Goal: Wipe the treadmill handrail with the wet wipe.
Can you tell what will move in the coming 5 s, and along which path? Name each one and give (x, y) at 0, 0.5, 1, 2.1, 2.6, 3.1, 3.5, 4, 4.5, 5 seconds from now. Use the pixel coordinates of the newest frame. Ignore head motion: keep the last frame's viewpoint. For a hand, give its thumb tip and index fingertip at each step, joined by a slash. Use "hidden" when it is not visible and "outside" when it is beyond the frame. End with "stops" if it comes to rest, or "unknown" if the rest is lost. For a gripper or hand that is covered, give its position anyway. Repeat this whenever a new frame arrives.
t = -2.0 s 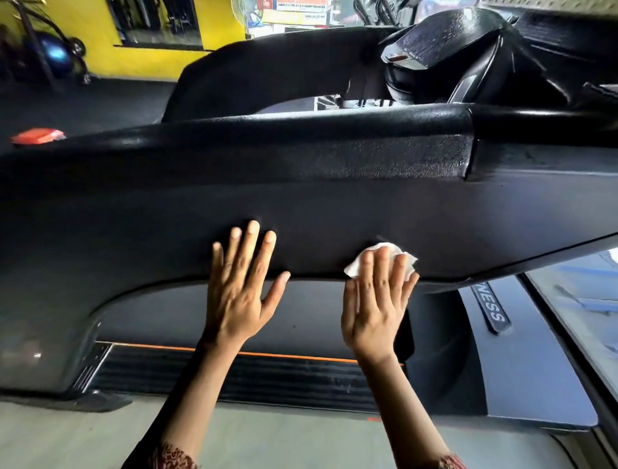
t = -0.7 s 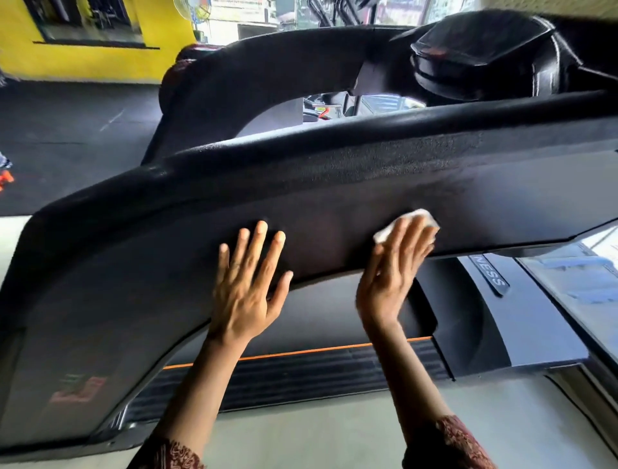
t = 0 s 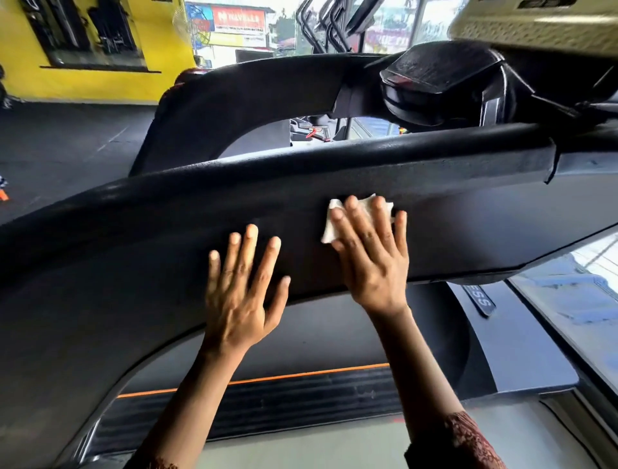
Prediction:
white wet wipe: (355, 219) (390, 232) (480, 256) (371, 271) (276, 297) (274, 266) (293, 244) (280, 230) (258, 233) (92, 272)
left hand: (284, 272)/(269, 233) (351, 261)/(344, 220) (376, 272)/(376, 232) (278, 297)/(267, 263) (152, 321)/(130, 287) (145, 319)/(122, 284) (163, 303)/(137, 267) (185, 289)/(155, 248) (176, 293)/(145, 255) (68, 326)/(32, 289)
right hand: (340, 233)/(339, 200) (393, 243)/(396, 212) (465, 264)/(478, 236) (349, 284)/(360, 254) (243, 311)/(266, 281) (232, 286)/(256, 251) (255, 265)/(287, 231) (243, 252)/(282, 212) (214, 261)/(251, 220) (50, 307)/(85, 258)

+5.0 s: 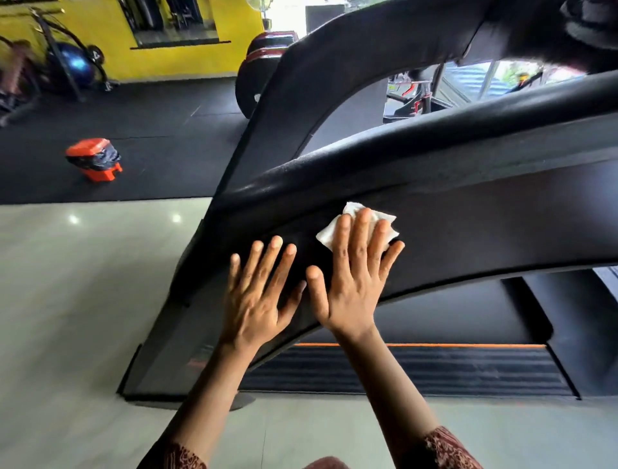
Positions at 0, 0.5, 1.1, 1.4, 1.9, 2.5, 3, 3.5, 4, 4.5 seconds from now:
white wet wipe: (356, 227) (268, 282) (327, 310) (352, 302) (388, 292) (362, 285) (401, 296) (458, 271) (488, 268) (507, 266)
left hand: (302, 281)/(288, 242) (238, 308)/(226, 276) (244, 307)/(229, 275) (253, 303)/(236, 272) (289, 286)/(276, 251) (330, 283)/(320, 247) (356, 285)/(351, 251) (405, 275)/(403, 240) stops
right hand: (313, 260)/(353, 212) (264, 295)/(274, 261) (295, 307)/(331, 293) (329, 307)/(366, 292) (355, 294)/(400, 279) (355, 305)/(355, 274) (394, 306)/(389, 279) (460, 282)/(461, 250) (473, 284)/(476, 251) (500, 276)/(514, 239)

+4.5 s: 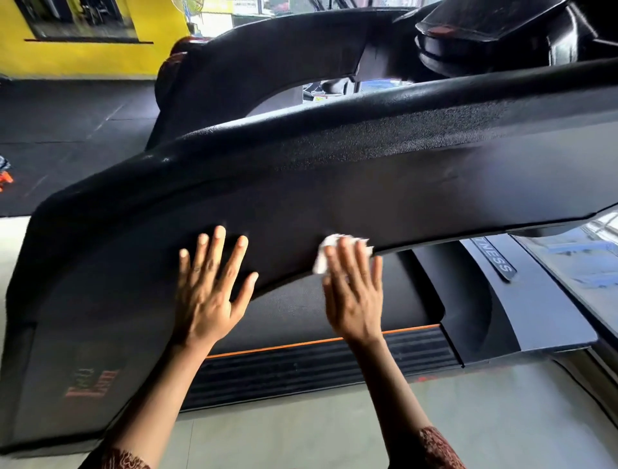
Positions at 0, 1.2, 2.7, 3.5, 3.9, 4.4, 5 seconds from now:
white wet wipe: (342, 252) (128, 256) (218, 321) (277, 280) (287, 247) (276, 211) (271, 236)
left hand: (252, 270)/(238, 234) (115, 321)/(84, 294) (135, 346)/(120, 319) (225, 307)/(207, 274) (238, 287)/(217, 254) (239, 258)/(218, 220) (213, 277)/(200, 240)
right hand: (337, 262)/(345, 229) (110, 287)/(102, 253) (207, 332)/(211, 307) (255, 305)/(278, 269) (268, 275)/(283, 233) (281, 235)/(283, 197) (273, 251)/(260, 229)

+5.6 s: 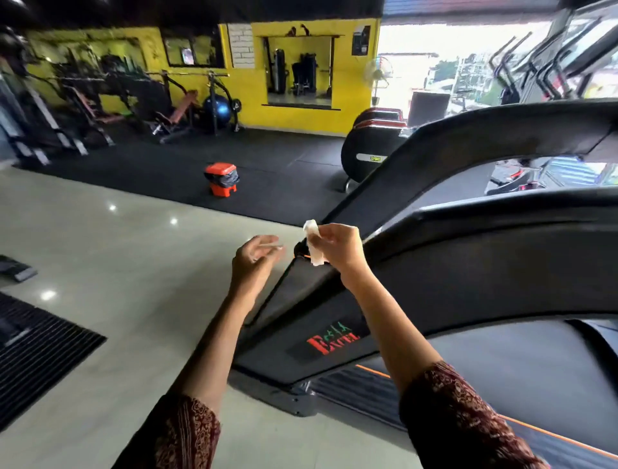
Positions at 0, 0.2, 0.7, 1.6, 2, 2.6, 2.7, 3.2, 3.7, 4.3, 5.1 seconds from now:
white wet wipe: (314, 242) (233, 237) (127, 202) (157, 151) (229, 146) (312, 139) (327, 141) (414, 113) (481, 80) (580, 77) outside
left hand: (274, 248)/(272, 242) (186, 249)/(184, 243) (81, 201)/(81, 200) (144, 142)/(144, 142) (222, 139)/(221, 139) (307, 131)/(307, 131) (320, 131)/(320, 131) (407, 102)/(406, 102) (473, 72)/(472, 72) (568, 73)/(568, 71) outside
right hand: (296, 229)/(303, 246) (221, 232)/(226, 240) (120, 199)/(123, 202) (156, 147)/(162, 153) (229, 143)/(232, 147) (314, 137)/(314, 135) (327, 140)/(329, 139) (415, 110)/(417, 111) (484, 80)/(481, 75) (584, 78)/(580, 73) outside

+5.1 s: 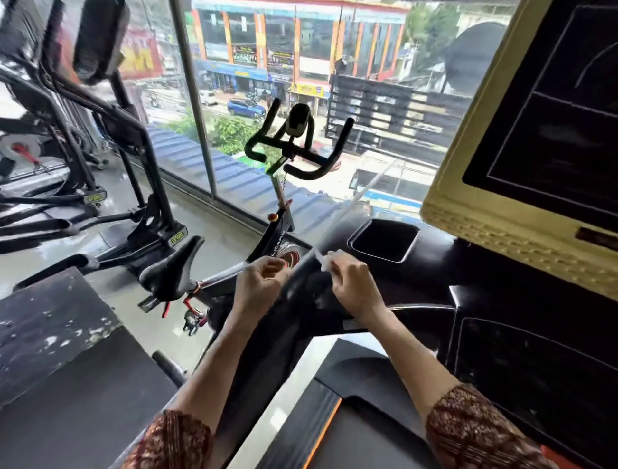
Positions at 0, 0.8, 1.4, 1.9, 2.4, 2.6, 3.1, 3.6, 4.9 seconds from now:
white wet wipe: (323, 260) (313, 261) (285, 304) (259, 343) (253, 370) (252, 366) (266, 409) (287, 368) (287, 372)
left hand: (288, 271)/(289, 268) (310, 278)/(298, 258) (245, 380)/(223, 364) outside/(183, 436) (235, 433)/(203, 409) (232, 421)/(201, 411) (240, 435)/(218, 437) (240, 436)/(219, 439) (252, 423)/(232, 421)
right hand: (333, 269)/(322, 264) (316, 271)/(301, 249) (293, 320)/(274, 295) (251, 383)/(235, 349) (253, 396)/(244, 363) (251, 393)/(243, 358) (266, 427)/(262, 396) (285, 391)/(283, 356) (290, 384)/(293, 358)

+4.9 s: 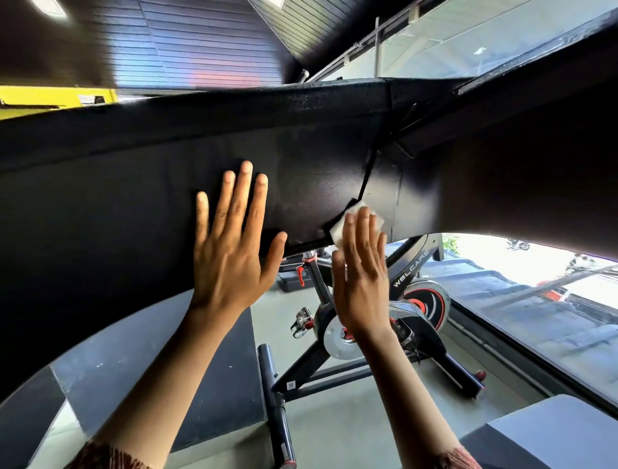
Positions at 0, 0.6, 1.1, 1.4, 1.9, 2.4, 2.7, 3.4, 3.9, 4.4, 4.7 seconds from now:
white wet wipe: (355, 222) (350, 188) (305, 146) (320, 131) (172, 105) (106, 209) (174, 240) (282, 160) (297, 207) (120, 282) (54, 315)
left hand: (278, 224)/(252, 171) (283, 222)/(256, 169) (259, 206)/(236, 145) (221, 192)/(190, 128) (135, 207)/(74, 144) (111, 256)/(56, 203) (132, 269)/(77, 220) (237, 222)/(214, 164) (187, 255)/(157, 202) (94, 311)/(59, 264) (25, 338)/outside
right hand: (354, 242)/(370, 210) (354, 214)/(363, 182) (296, 174)/(307, 137) (300, 153)/(321, 121) (159, 132)/(172, 91) (138, 228)/(123, 184) (184, 264)/(174, 224) (296, 179)/(309, 139) (278, 229)/(299, 194) (144, 296)/(130, 261) (89, 331)/(40, 304)

